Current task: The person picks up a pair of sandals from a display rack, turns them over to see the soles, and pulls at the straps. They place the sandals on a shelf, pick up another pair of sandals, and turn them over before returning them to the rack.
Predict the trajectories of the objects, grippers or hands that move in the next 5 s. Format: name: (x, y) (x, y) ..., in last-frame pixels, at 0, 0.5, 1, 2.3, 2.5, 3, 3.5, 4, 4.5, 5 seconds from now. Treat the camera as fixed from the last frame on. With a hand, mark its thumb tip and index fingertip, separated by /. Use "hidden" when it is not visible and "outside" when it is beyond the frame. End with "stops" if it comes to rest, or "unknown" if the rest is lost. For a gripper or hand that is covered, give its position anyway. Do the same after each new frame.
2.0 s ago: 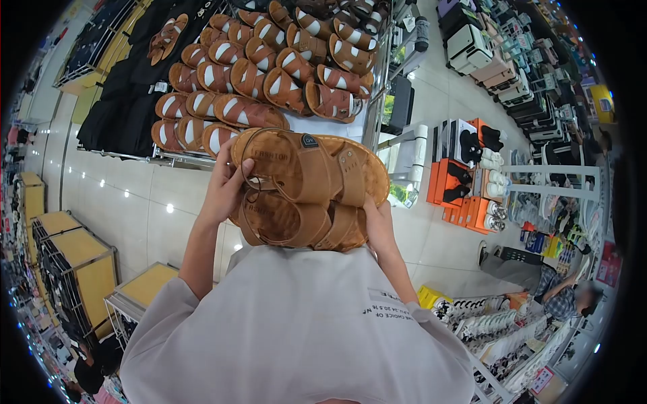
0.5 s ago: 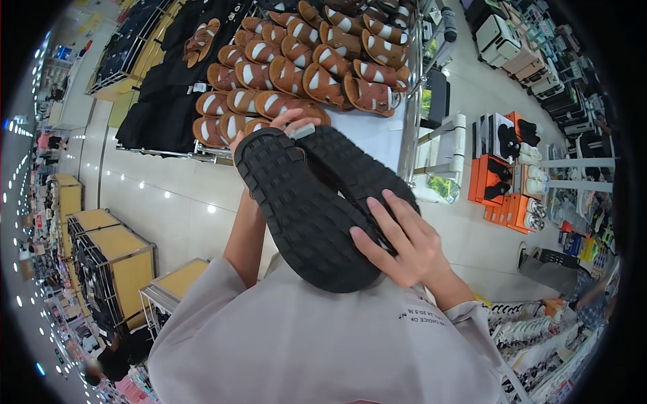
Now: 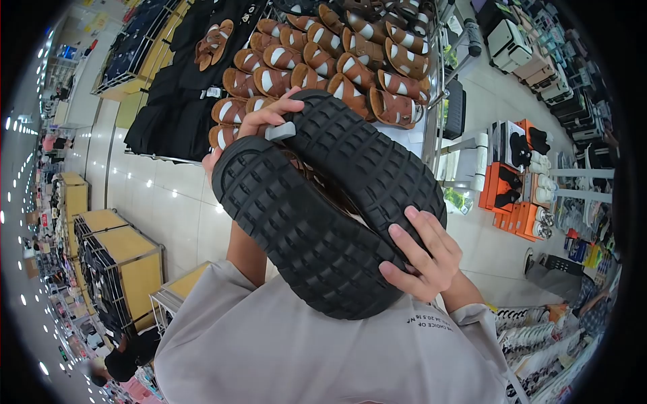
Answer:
pair of tan wide-strap sandals: (329, 205) (186, 89) (230, 106) (204, 98) (199, 98) (204, 87) (197, 73) stops
left hand: (217, 148)/(275, 118) (139, 97)/(159, 64) (193, 115)/(214, 116) (195, 140)/(201, 137) (186, 131)/(192, 126) (195, 113)/(202, 108) (186, 94)/(192, 90) (196, 101)/(202, 96) (187, 97)/(193, 92) (188, 113)/(190, 114)
right hand: (395, 258)/(379, 260) (273, 161)/(247, 157) (266, 87)/(270, 90) (210, 50)/(215, 67) (221, 50)/(227, 55) (258, 97)/(258, 101) (256, 96)/(257, 99) (263, 102)/(264, 105) (270, 108)/(271, 110) (352, 141)/(360, 143)

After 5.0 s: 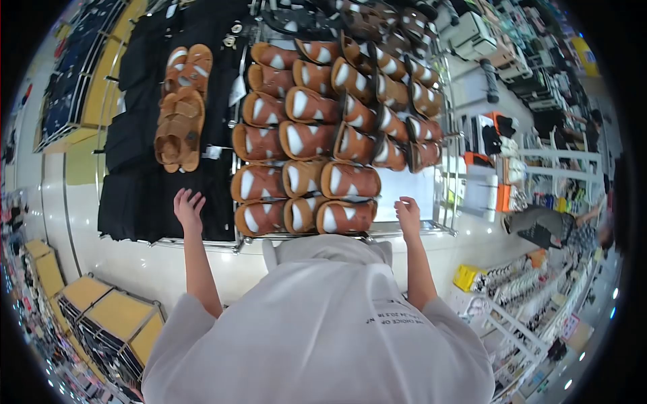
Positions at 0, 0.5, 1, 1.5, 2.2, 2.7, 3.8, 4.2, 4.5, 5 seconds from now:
pair of reddish-brown sandals: (349, 199) (349, 199) (378, 217) (442, 241) (423, 271) (427, 282) (478, 359) (471, 354) (465, 354) (376, 262)
left hand: (187, 192)/(186, 189) (240, 210)/(242, 205) (304, 210)/(309, 208) (416, 231)/(412, 210) (395, 278)/(393, 260) (390, 294)/(387, 276) (435, 395)/(462, 376) (428, 391)/(457, 376) (419, 390)/(449, 375) (313, 286)/(302, 267)
right hand: (397, 202)/(401, 199) (361, 200)/(359, 195) (398, 220)/(395, 212) (453, 266)/(452, 257) (479, 277)/(487, 270) (473, 264)/(462, 250) (505, 339)/(515, 328) (496, 328)/(514, 317) (493, 325)/(511, 311) (436, 243)/(429, 219)

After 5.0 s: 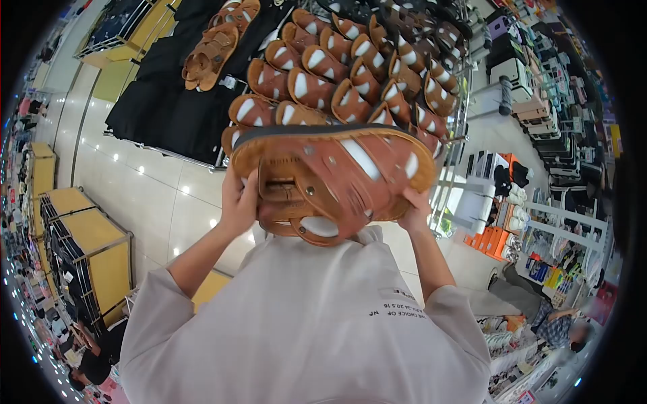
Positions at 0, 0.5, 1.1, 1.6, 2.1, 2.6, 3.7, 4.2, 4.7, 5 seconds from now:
pair of reddish-brown sandals: (332, 182) (209, 128) (183, 122) (176, 116) (183, 114) (174, 112) (181, 110) (185, 110) (197, 112) (183, 103)
left hand: (255, 170)/(253, 149) (168, 148)/(176, 144) (156, 144)/(162, 142) (148, 135)/(155, 137) (155, 138)/(160, 138) (156, 142)/(161, 142) (164, 141)/(171, 138) (169, 140)/(172, 142) (179, 142)/(169, 145) (178, 130)/(164, 127)
right hand: (405, 185)/(402, 162) (275, 106)/(268, 110) (261, 122)/(256, 125) (253, 125)/(252, 125) (251, 127)/(250, 127) (185, 80)/(184, 79) (189, 85)/(186, 84) (196, 84)/(189, 85) (201, 70)/(191, 67) (279, 101)/(272, 99)

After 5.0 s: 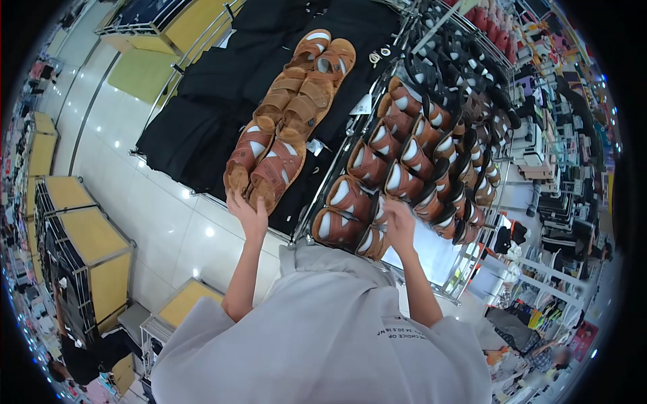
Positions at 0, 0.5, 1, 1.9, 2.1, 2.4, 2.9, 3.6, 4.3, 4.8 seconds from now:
pair of tan cross-strap sandals with white stuffing: (379, 228) (379, 228) (391, 232) (449, 269) (431, 271) (408, 264) (408, 271) (406, 270) (407, 280) (335, 236)
left hand: (258, 198)/(238, 188) (281, 189)/(269, 185) (315, 207)/(312, 203) (402, 200)/(402, 193) (405, 219)/(405, 207) (378, 218)/(378, 202) (359, 235)/(358, 212) (350, 238)/(345, 216) (346, 269)/(327, 242) (280, 218)/(282, 208)
right hand: (393, 211)/(388, 208) (396, 250)/(404, 241) (393, 233)/(394, 226) (423, 263)/(432, 269) (400, 273)/(410, 275) (425, 276)/(433, 254) (446, 261)/(438, 246) (437, 255)/(437, 240) (443, 260)/(444, 247) (381, 213)/(376, 204)

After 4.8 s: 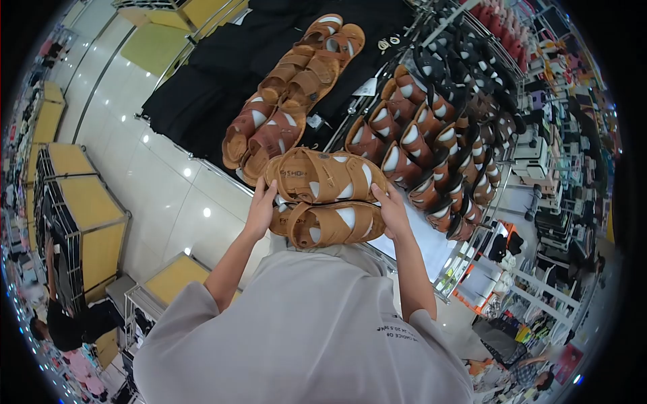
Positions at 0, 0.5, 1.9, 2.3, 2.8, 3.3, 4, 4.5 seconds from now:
pair of tan cross-strap sandals with white stuffing: (323, 197) (265, 196) (219, 187) (223, 185) (232, 181) (230, 183) (230, 175) (229, 174)
left hand: (272, 179)/(275, 172) (221, 184)/(224, 175) (194, 206)/(192, 200) (199, 205)/(195, 200) (208, 200)/(205, 193) (200, 207)/(196, 207) (198, 190)/(190, 205) (196, 196)/(193, 200)
right hand: (374, 185)/(370, 178) (305, 188)/(302, 181) (335, 209)/(328, 211) (337, 212)/(332, 214) (337, 214)/(332, 216) (340, 215)/(334, 216) (341, 216)/(337, 218) (348, 218)/(343, 220)

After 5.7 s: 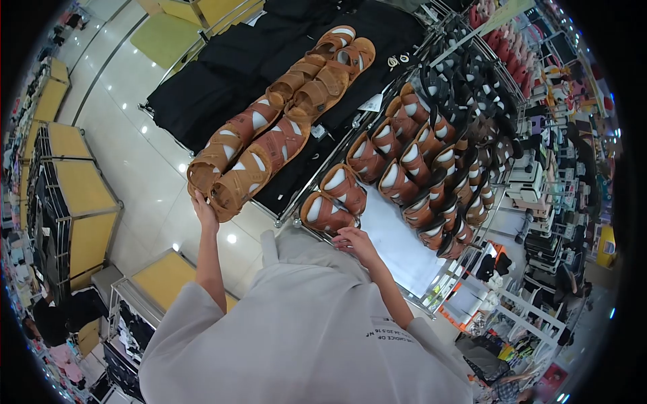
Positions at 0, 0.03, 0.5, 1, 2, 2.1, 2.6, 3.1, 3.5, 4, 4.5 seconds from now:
left hand: (196, 191)/(201, 188) (195, 191)/(201, 187) (196, 193)/(203, 188) (202, 191)/(208, 187) (206, 191)/(202, 190) (206, 191)/(201, 189) (207, 190)/(205, 190) (203, 185)/(200, 184) (203, 182)/(201, 178) (199, 186)/(195, 176) (191, 197)/(185, 193)
right hand: (344, 231)/(339, 232) (344, 231)/(339, 232) (339, 229)/(335, 230) (330, 230)/(326, 231) (307, 122)/(308, 122) (307, 119)/(307, 119) (312, 117)/(321, 118) (310, 136)/(314, 133) (311, 150)/(310, 147) (357, 184)/(354, 182) (369, 220)/(374, 214)

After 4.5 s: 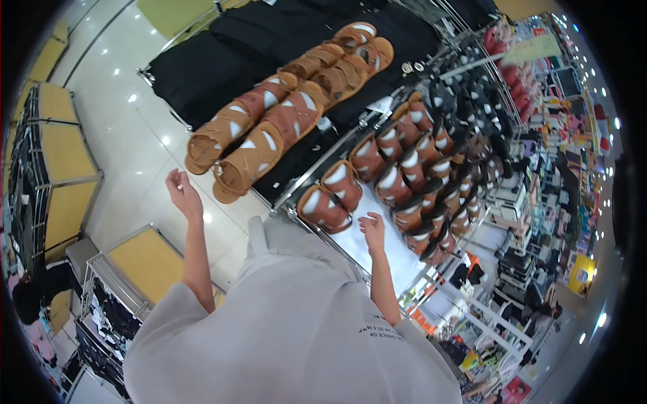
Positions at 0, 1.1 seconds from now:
pair of reddish-brown cross-strap sandals: (331, 197) (344, 207)
left hand: (185, 175)/(178, 170) (331, 176)/(325, 158)
right hand: (363, 218)/(367, 213) (353, 228)/(353, 215)

